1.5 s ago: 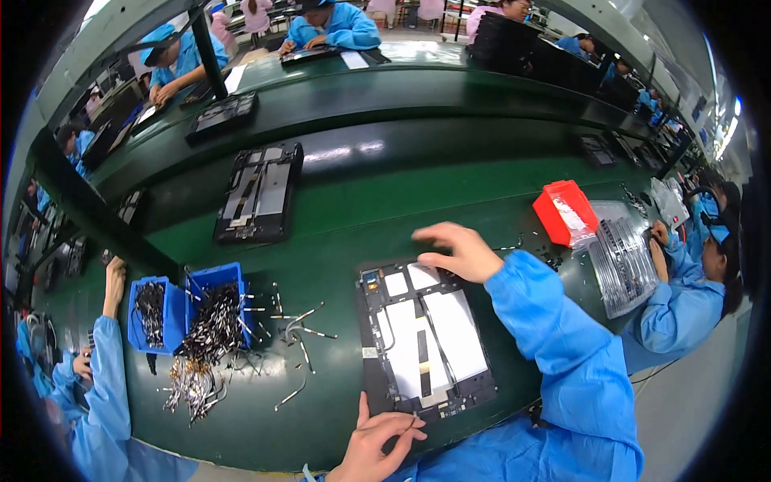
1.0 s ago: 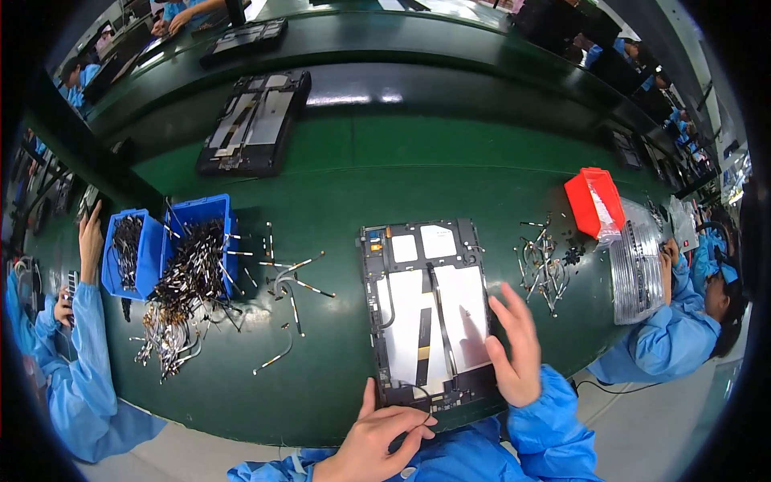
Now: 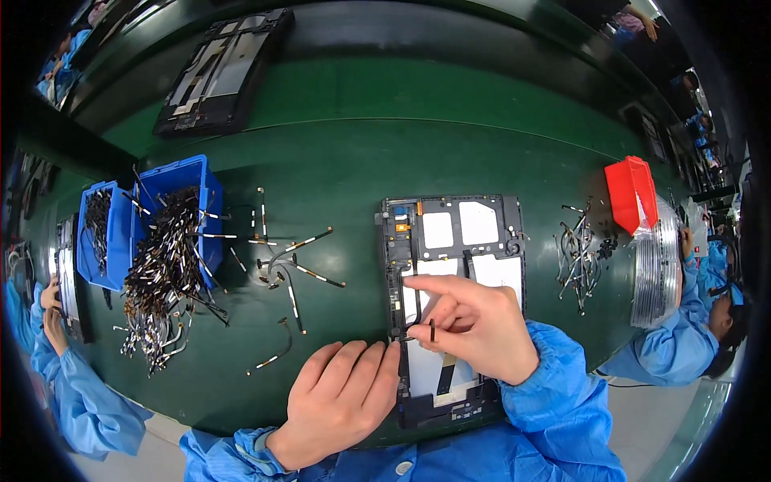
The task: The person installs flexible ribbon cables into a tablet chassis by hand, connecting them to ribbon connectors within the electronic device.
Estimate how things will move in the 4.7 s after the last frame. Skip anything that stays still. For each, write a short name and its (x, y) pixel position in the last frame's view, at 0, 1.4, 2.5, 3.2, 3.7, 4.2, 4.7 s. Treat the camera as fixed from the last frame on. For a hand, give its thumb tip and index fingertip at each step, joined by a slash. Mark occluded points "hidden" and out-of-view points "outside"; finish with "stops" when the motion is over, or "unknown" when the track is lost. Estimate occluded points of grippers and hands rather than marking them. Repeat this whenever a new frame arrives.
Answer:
black tablet chassis: (455, 301) (455, 301) (455, 301) (455, 301) (471, 273) (437, 51) (354, 42)
black flexible ribbon cable: (416, 323) (417, 322) (416, 314) (420, 303) (423, 252) hidden hidden
black flexible ribbon cable: (278, 352) (278, 352) (278, 352) (278, 352) (324, 331) (373, 307) (418, 283)
left hand: (384, 377)/(391, 348) (424, 367)/(416, 363) (419, 362)/(412, 364) (413, 385)/(405, 364) (347, 353)/(331, 326) (302, 319)/(297, 313) (429, 274)/(431, 262)
right hand: (418, 335)/(410, 284) (427, 303)/(416, 289) (424, 287)/(420, 278) (556, 296)/(569, 260) (555, 288)/(563, 229) (478, 53)/(486, 40) (435, 298)/(425, 280)

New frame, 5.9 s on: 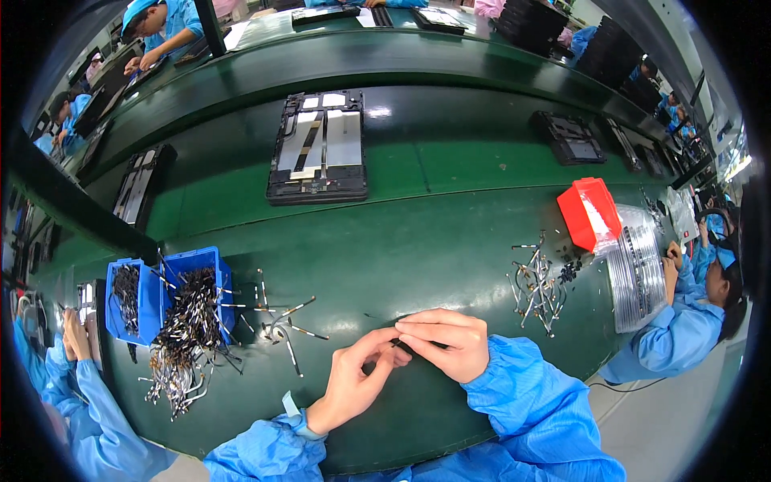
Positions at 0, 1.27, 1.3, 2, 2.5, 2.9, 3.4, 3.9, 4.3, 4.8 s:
left hand: (390, 354)/(400, 327) (535, 323)/(544, 317) (535, 313)/(544, 308) (544, 324)/(543, 324) (541, 333)/(542, 330) (555, 325)/(558, 319) (555, 327)/(557, 322) (556, 322)/(556, 318) stops
right hand: (408, 336)/(402, 322) (587, 243)/(588, 236) (580, 250)/(580, 243) (559, 271)/(554, 248) (555, 266)/(555, 246) (548, 264)/(550, 253) (545, 277)/(537, 261) (546, 276)/(541, 258) (553, 277)/(545, 257) (554, 291)/(543, 267)

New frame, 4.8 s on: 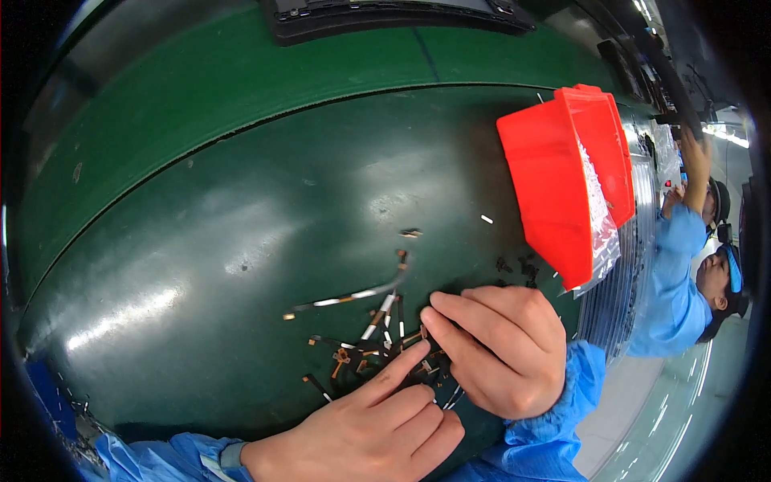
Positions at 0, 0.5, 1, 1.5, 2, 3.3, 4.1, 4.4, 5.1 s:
black flexible ribbon cable: hidden hidden hidden hidden (392, 361) (194, 443) (203, 475) stops
left hand: (446, 432)/(445, 425) (429, 441)/(431, 431) (438, 439)/(438, 429) (402, 449)/(424, 443) (295, 432)/(293, 384) outside outside stops
right hand: (461, 356)/(441, 311) (462, 367)/(441, 331) (461, 367)/(448, 335) (498, 301)/(501, 269) (410, 378)/(406, 359) (205, 458)/(192, 432) (208, 481)/(206, 474) outside/(202, 480) outside/(204, 480)

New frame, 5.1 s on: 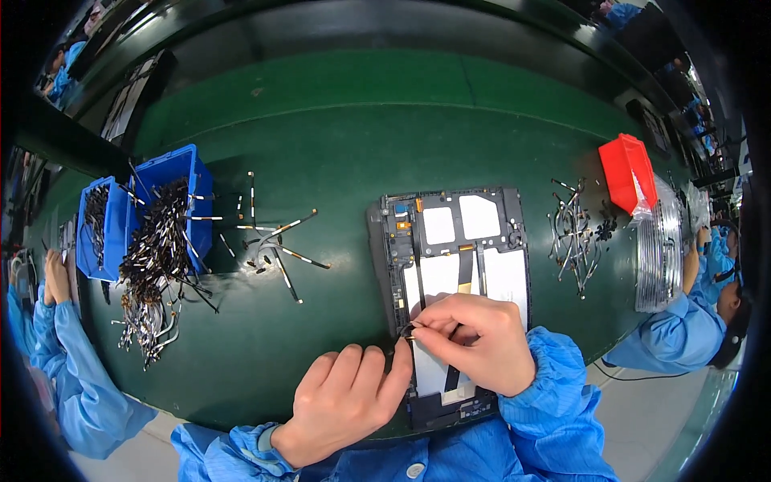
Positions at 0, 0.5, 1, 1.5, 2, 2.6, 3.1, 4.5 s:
black flexible ribbon cable: (408, 331) (413, 334) (421, 330) (427, 320) (424, 306) (423, 301) (424, 303) hidden
left hand: (379, 370)/(390, 348) (440, 379)/(434, 364) (443, 393)/(424, 383) (435, 384)/(409, 387) (437, 384)/(411, 387) (436, 390)/(414, 387) (444, 383)/(419, 378) (290, 234)/(283, 227)
right hand: (419, 336)/(423, 322) (421, 335)/(423, 319) (428, 314)/(424, 300) (435, 314)/(425, 300) (430, 292)/(427, 278) (428, 275)/(430, 256) (446, 326)/(440, 282) (402, 243)/(393, 238)

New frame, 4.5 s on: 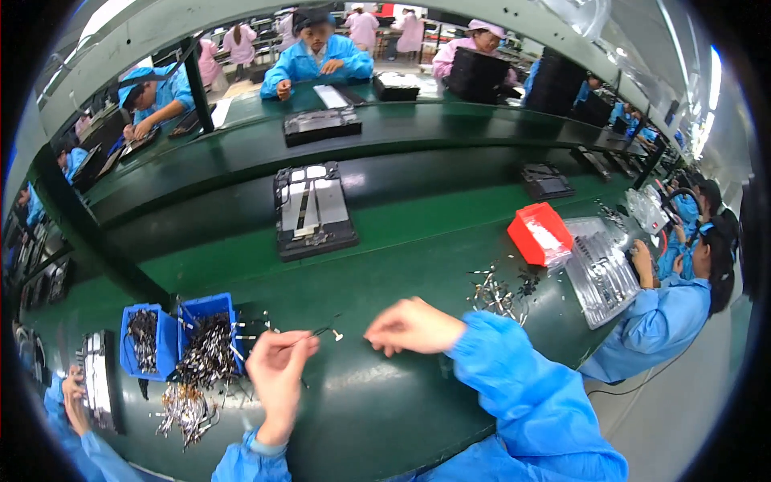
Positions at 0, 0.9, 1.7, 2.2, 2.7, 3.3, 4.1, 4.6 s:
black flexible ribbon cable: hidden (408, 354) (416, 359) hidden hidden (518, 336) stops
left hand: (303, 341)/(298, 338) (407, 360)/(415, 348) (410, 360)/(414, 351) (491, 376)/(494, 369) (493, 329)/(494, 324) (517, 356)/(516, 355) (518, 364)/(518, 362) (515, 342)/(511, 343)
right hand: (371, 340)/(366, 339) (415, 352)/(409, 334) (423, 357)/(418, 343) (558, 238)/(561, 235) (550, 260)/(554, 253) (528, 301)/(528, 291) (530, 311)/(519, 297) (525, 311)/(518, 295)

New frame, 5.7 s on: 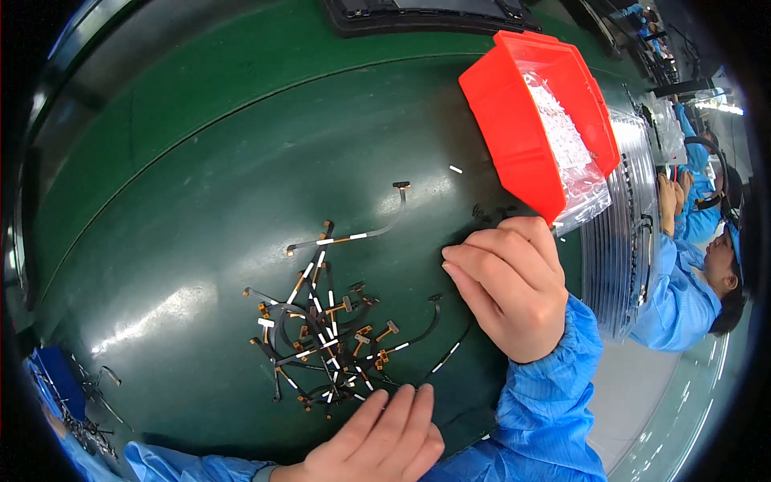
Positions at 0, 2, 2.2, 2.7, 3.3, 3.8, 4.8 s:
black flexible ribbon cable: (419, 335) (413, 324) (412, 326) (418, 329) (417, 383) outside (163, 269)
right hand: (459, 269)/(461, 250) (408, 347)/(416, 324) (403, 349)/(409, 326) (390, 386)/(413, 341) (444, 432)/(434, 417) outside (124, 291)/(137, 291)

